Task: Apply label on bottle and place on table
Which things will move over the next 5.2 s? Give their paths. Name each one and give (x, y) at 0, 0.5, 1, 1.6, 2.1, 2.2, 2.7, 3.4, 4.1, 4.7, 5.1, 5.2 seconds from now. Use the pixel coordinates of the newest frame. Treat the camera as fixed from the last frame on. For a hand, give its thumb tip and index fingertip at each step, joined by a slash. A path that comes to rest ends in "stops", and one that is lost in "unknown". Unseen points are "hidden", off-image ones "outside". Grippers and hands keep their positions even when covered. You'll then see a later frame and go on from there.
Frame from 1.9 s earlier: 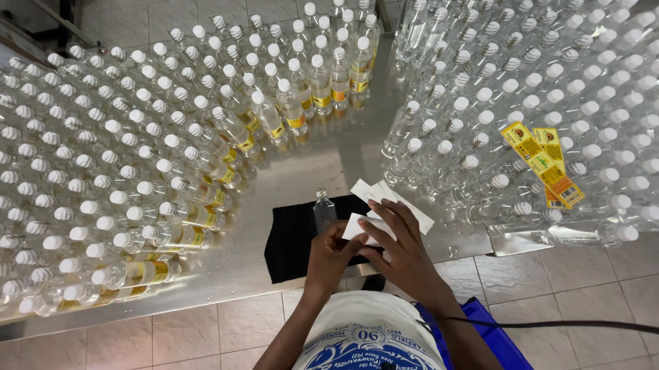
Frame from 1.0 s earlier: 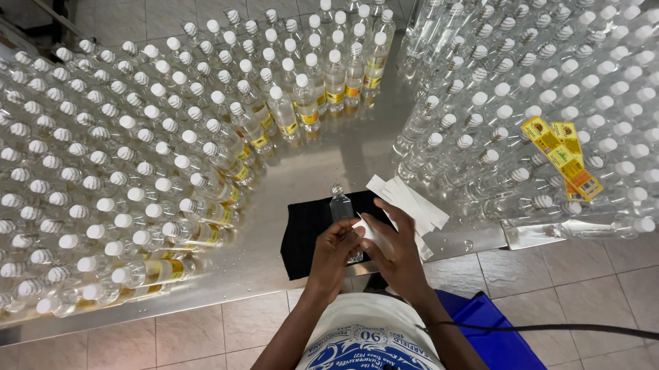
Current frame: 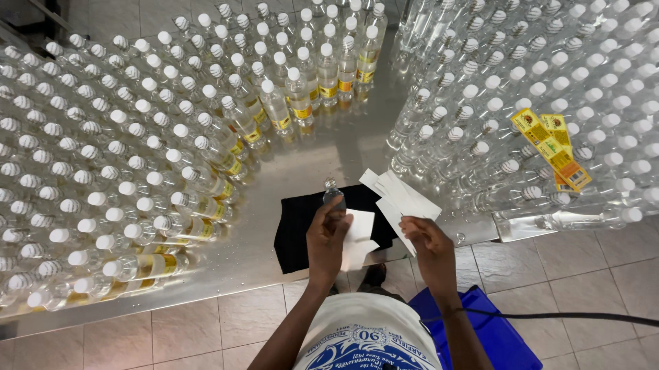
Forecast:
yellow sticker label: (356, 234) (389, 229) (430, 235) (441, 216) (509, 213) (477, 209) (404, 208) (343, 226) (341, 234) stops
white backing paper strip: hidden hidden hidden (398, 214) (412, 197) stops
left hand: (346, 215)/(341, 197) (365, 224)/(380, 213) (425, 213)/(434, 213) (390, 199)/(392, 198) (415, 200)/(399, 189) (439, 224)/(432, 204) (388, 217)/(389, 215) (336, 231)/(335, 237) (334, 237)/(332, 242) (333, 237)/(330, 241) (339, 238)/(335, 241) (340, 238)/(332, 239)
right hand: (405, 230)/(399, 220) (416, 219)/(412, 215) (437, 225)/(433, 218) (480, 224)/(476, 218) (513, 219)/(507, 216) (488, 212)/(482, 210) (406, 215)/(396, 213) (358, 234)/(358, 232) (354, 234)/(358, 237) (354, 236)/(357, 239) (346, 239)/(359, 231) (339, 241)/(362, 229)

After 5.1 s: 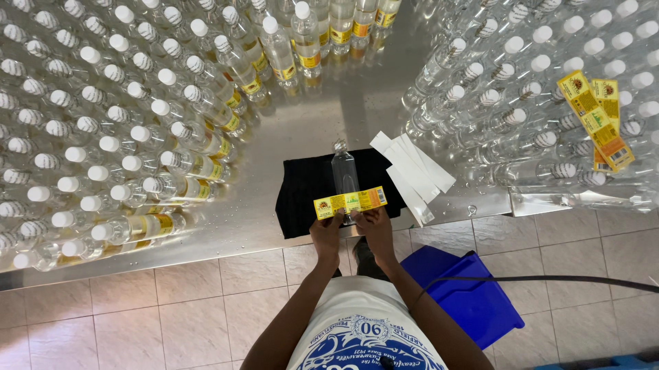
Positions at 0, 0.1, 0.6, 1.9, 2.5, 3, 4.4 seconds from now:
clear plastic bottle with white cap: (346, 182) (346, 181) (330, 170) (202, 228) (158, 221) (168, 219) (180, 193)
yellow sticker label: (350, 202) (349, 202) (353, 192) (218, 228) (177, 220) (186, 218) (197, 194)
left hand: (345, 208)/(341, 210) (346, 208)/(337, 208) (348, 206)/(330, 189) (232, 226)/(206, 224) (148, 225)/(109, 237) (155, 215)/(115, 215) (223, 209)/(210, 220)
right hand: (353, 210)/(366, 200) (346, 212)/(369, 198) (344, 214)/(372, 187) (312, 227)/(303, 193) (342, 216)/(341, 193) (365, 214)/(361, 192) (534, 192)/(576, 183)

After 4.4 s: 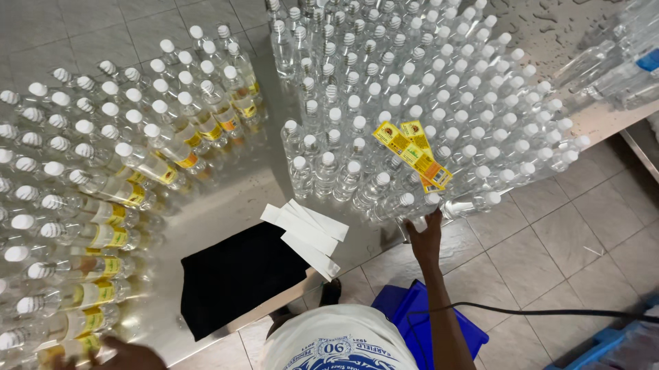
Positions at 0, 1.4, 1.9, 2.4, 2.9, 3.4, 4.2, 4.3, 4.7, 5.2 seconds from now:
clear plastic bottle with white cap: (420, 210) (249, 252) stops
yellow sticker label: hidden (401, 144) (415, 138) (307, 228) (230, 278) (210, 302) (216, 302) (223, 293) (215, 278) (288, 269)
stack of yellow labels: (412, 155) (402, 146) (408, 150) (413, 157) stops
white backing paper strip: hidden hidden hidden hidden hidden hidden hidden hidden (295, 265) (320, 258)
left hand: (103, 337)/(92, 353) (265, 264)/(243, 259) (256, 265)/(232, 261) (238, 256)/(245, 240) (216, 273)/(214, 261) (197, 295)/(208, 285) (216, 301)/(217, 287) (223, 299)/(225, 287) (197, 277)/(195, 264) (283, 258)/(271, 243)
right hand: (405, 221)/(435, 203) (411, 164)/(417, 148) (422, 154)/(426, 145) (324, 230)/(316, 238) (233, 287)/(230, 267) (200, 313)/(193, 285) (216, 301)/(214, 291) (224, 299)/(223, 291) (292, 290)/(288, 292) (297, 260)/(294, 255)

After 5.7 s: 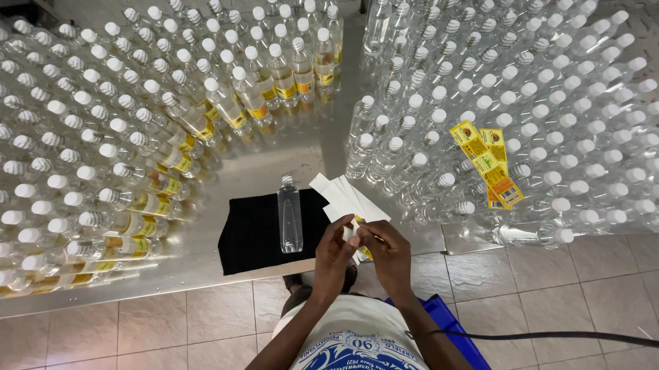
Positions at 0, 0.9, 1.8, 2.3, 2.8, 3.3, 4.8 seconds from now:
yellow sticker label: (359, 236) (450, 229) (305, 216) (270, 212) (284, 231) (285, 232) (297, 225)
white backing paper strip: hidden (350, 204) (352, 188) stops
left hand: (351, 239)/(349, 217) (314, 194)/(323, 192) (310, 228)/(301, 217) (264, 216)/(264, 221) (272, 231)/(275, 238) (275, 232)/(278, 241) (273, 234)/(257, 227)
right hand: (361, 232)/(359, 223) (481, 235)/(477, 235) (311, 217)/(313, 217) (295, 243)/(291, 240) (297, 233)/(304, 234) (297, 232)/(305, 233) (286, 236)/(307, 227)

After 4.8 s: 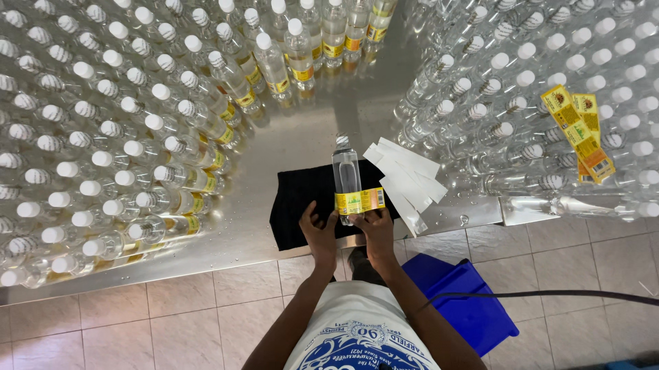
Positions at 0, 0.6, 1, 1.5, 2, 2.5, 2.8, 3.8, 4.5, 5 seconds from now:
clear plastic bottle with white cap: (348, 181) (304, 189) (282, 210) (244, 219) (241, 160) (239, 103) stops
yellow sticker label: (359, 201) (341, 202) (308, 220) (261, 226) (249, 172) (254, 114) stops
yellow sticker label: hidden hidden hidden hidden hidden hidden (579, 127) (477, 193) (549, 135) (560, 109)
left hand: (336, 211)/(314, 202) (344, 218)/(327, 193) (329, 229)/(308, 203) (276, 228)/(251, 213) (264, 167)/(230, 162) (261, 132)/(244, 126) (287, 143)/(269, 137) (476, 186)/(472, 187) (567, 124)/(542, 123) (575, 99)/(550, 99)
right hand: (351, 213)/(367, 202) (333, 226)/(371, 181) (312, 234)/(315, 204) (289, 237)/(288, 197) (360, 224)/(365, 200) (440, 214)/(442, 199) (584, 160)/(605, 147) (485, 219)/(502, 200) (501, 187)/(537, 182) (501, 187)/(536, 182)

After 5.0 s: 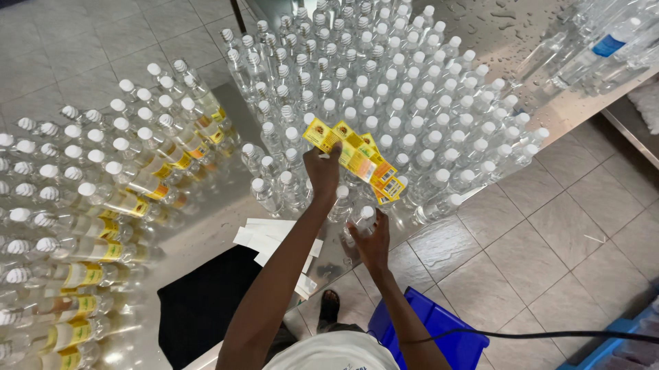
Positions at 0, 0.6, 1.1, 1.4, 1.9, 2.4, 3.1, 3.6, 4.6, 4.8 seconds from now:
clear plastic bottle with white cap: (359, 221) (255, 288) (209, 302) (197, 310) stops
yellow sticker label: (345, 152) (174, 288) (164, 314) (169, 331) (154, 331) (174, 303) (228, 274) (191, 277) (205, 289) (212, 284)
left hand: (347, 142)/(337, 147) (167, 289)/(163, 281) (160, 312)/(170, 301) (174, 325)/(184, 317) (140, 315)/(151, 309) (171, 304)/(178, 299) (221, 274)/(226, 266) (168, 271)/(178, 266) (197, 299)/(207, 271) (199, 283)/(220, 273)
right hand: (346, 226)/(373, 209) (235, 288)/(250, 268) (182, 287)/(196, 270) (167, 303)/(171, 290) (150, 317)/(147, 296) (174, 314)/(167, 293) (235, 264)/(227, 264) (254, 303)/(254, 308) (220, 292)/(216, 282) (222, 290)/(216, 277)

